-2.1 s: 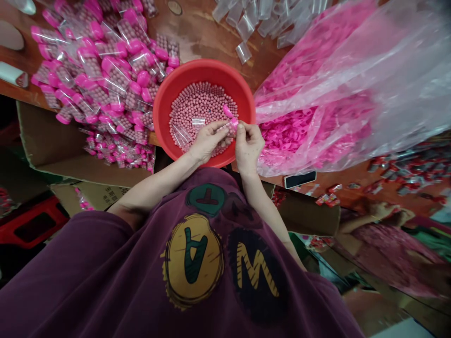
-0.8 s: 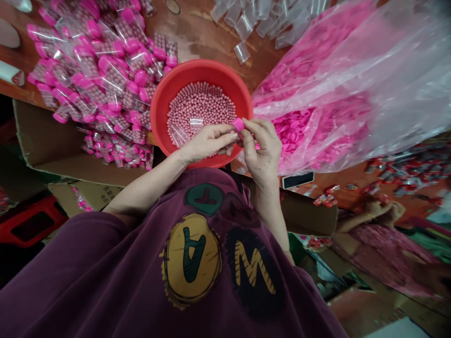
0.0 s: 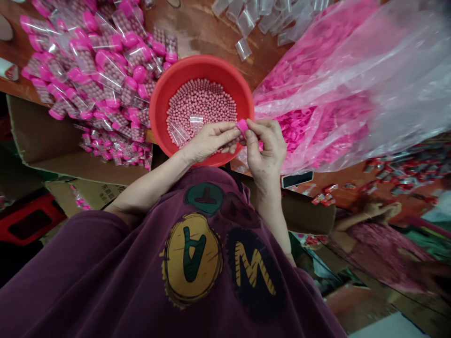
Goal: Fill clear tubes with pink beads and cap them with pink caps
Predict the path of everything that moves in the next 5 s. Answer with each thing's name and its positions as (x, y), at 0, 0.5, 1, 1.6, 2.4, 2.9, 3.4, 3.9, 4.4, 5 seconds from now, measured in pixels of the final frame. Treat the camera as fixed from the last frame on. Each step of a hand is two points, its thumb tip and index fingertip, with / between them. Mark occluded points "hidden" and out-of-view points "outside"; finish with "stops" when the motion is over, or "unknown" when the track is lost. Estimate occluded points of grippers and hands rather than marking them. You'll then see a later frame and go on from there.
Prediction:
clear plastic tube: (233, 138) (226, 132) (230, 138) (230, 141) (204, 130) hidden hidden hidden hidden hidden
pink flip cap: (242, 126) (238, 124) (238, 129) (235, 131) (201, 120) hidden hidden hidden hidden hidden
clear plastic tube: hidden hidden hidden hidden hidden (197, 120) (206, 122) (207, 123) (197, 103) (214, 117)
left hand: (244, 127)/(243, 141) (237, 115)/(238, 124) (239, 128)/(239, 132) (236, 132)/(238, 135) (198, 121)/(198, 122) (190, 111)/(190, 107) (201, 126)/(206, 125) (205, 128)/(210, 118) (201, 107)/(207, 110) (219, 122)/(222, 114)
right hand: (247, 132)/(240, 122) (244, 140)/(252, 115) (242, 135)/(242, 121) (220, 145)/(232, 126) (197, 140)/(201, 121) (198, 118)/(200, 116) (204, 119)/(206, 119) (214, 127)/(208, 124) (217, 143)/(210, 138) (239, 124)/(232, 119)

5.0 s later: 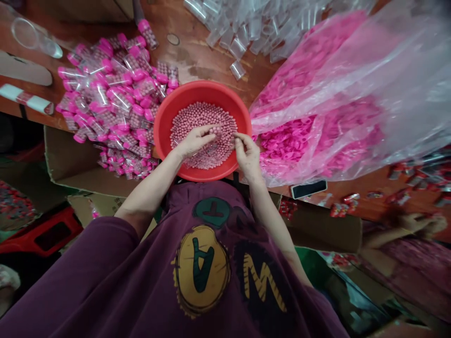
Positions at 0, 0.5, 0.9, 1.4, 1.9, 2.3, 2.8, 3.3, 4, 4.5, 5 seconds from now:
clear plastic tube: (212, 132) (212, 138) (217, 142) (223, 142) (225, 138) (227, 142) (225, 144) (224, 144) (221, 146) (223, 142) (227, 145)
pink flip cap: hidden hidden hidden hidden hidden (261, 117) (226, 129) (225, 128) (228, 137) (239, 134) (234, 137)
left hand: (217, 137)/(220, 130) (210, 116)/(219, 134) (217, 118)/(225, 136) (221, 120)/(235, 131) (224, 128)/(235, 128) (227, 132)/(237, 134) (226, 142)/(232, 140) (232, 140)/(232, 139) (225, 137)/(225, 136) (222, 141)/(231, 133) (231, 141)/(234, 137)
right hand: (236, 138)/(229, 134) (220, 141)/(211, 132) (222, 140)/(222, 135) (252, 152)/(253, 148) (253, 147)/(252, 150) (254, 136)/(254, 123) (237, 139)/(232, 127) (234, 137)/(231, 133) (234, 148)/(232, 137) (242, 139)/(242, 128) (238, 141)/(233, 132)

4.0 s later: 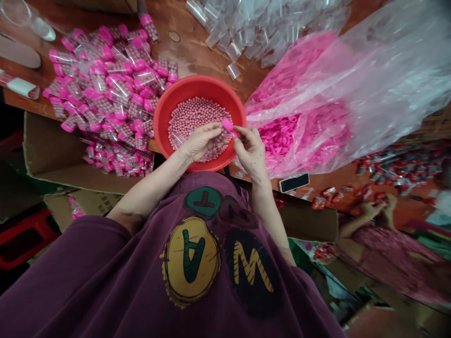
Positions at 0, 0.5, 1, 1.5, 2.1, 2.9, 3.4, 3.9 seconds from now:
clear plastic tube: (222, 136) (224, 132) (227, 135) (225, 140) (221, 143) (221, 145) (212, 144) hidden
pink flip cap: (229, 127) (240, 124) (235, 127) (232, 130) (233, 139) (224, 136) (215, 135) hidden
left hand: (226, 128)/(226, 127) (223, 131)/(232, 124) (231, 131)/(234, 127) (232, 132)/(233, 133) (235, 139)/(232, 137) (229, 137)/(227, 138) (220, 135)/(216, 138) (138, 66)/(126, 51)
right hand: (234, 137)/(232, 128) (243, 127)/(241, 119) (239, 129)/(234, 123) (237, 134)/(230, 127) (242, 137)/(242, 122) (215, 148)/(220, 128) (205, 147)/(211, 136) (195, 138)/(196, 131)

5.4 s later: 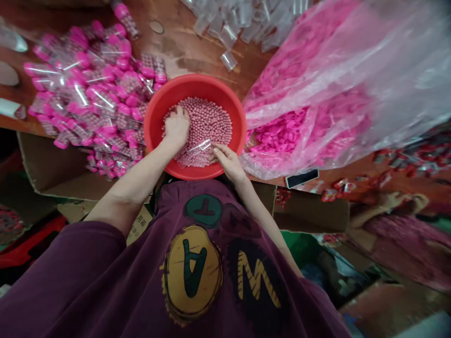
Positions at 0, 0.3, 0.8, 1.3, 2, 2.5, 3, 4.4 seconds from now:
clear plastic tube: (180, 115) (206, 120) (215, 131) (225, 133) (242, 146) (217, 140) (217, 140) (224, 146)
pink flip cap: hidden hidden hidden hidden (248, 133) (228, 122) (218, 127) (229, 136)
left hand: (184, 121)/(188, 114) (205, 128)/(209, 126) (219, 140)/(222, 124) (221, 118)/(236, 120) (250, 140)/(247, 143) (219, 131)/(225, 135) (222, 133)/(225, 130) (233, 139)/(232, 141)
right hand: (212, 148)/(209, 145) (246, 149)/(241, 146) (246, 135)/(245, 134) (250, 142)/(255, 142) (256, 144)/(250, 135) (237, 133)/(232, 126) (227, 135)/(223, 129) (215, 153)/(225, 125)

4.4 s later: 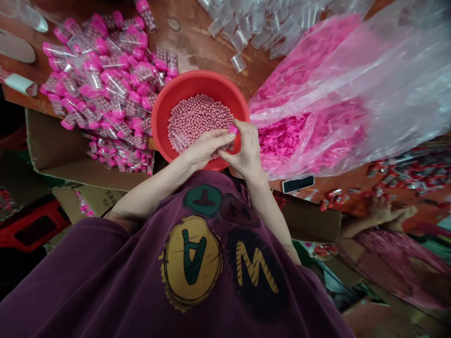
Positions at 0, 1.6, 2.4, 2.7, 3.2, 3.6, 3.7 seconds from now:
clear plastic tube: hidden (212, 141) (211, 130) (217, 131) (201, 121) (205, 110) (216, 119)
right hand: (218, 146)/(230, 120) (209, 139)/(209, 133) (213, 135)/(216, 130) (220, 129)/(222, 131) (212, 132)/(213, 139) (257, 136)/(254, 144) (255, 129)/(252, 136)

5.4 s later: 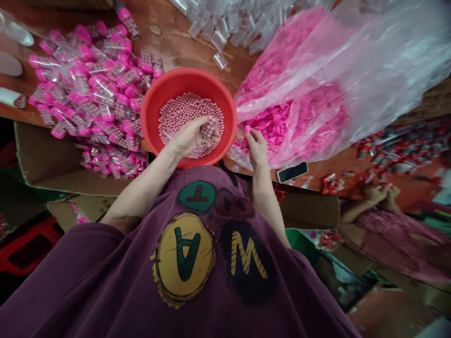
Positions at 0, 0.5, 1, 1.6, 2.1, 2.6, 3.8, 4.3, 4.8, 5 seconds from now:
clear plastic tube: (209, 129) (216, 122) (200, 115) (206, 124) (202, 118) (206, 122) (208, 131) (206, 128) (212, 136) (211, 134)
pink flip cap: hidden (233, 140) (226, 108) (214, 114) (215, 123) (225, 111) (212, 119) (216, 120) (215, 125) (213, 123)
pink flip cap: hidden (228, 127) (212, 125) hidden hidden hidden (202, 121) stops
left hand: (211, 112)/(216, 125) (226, 129)/(218, 117) (214, 123)/(204, 111) (207, 116)/(210, 117) (211, 118)/(207, 113) (211, 125)/(213, 118) (219, 120)/(214, 127) (217, 124)/(216, 125) stops

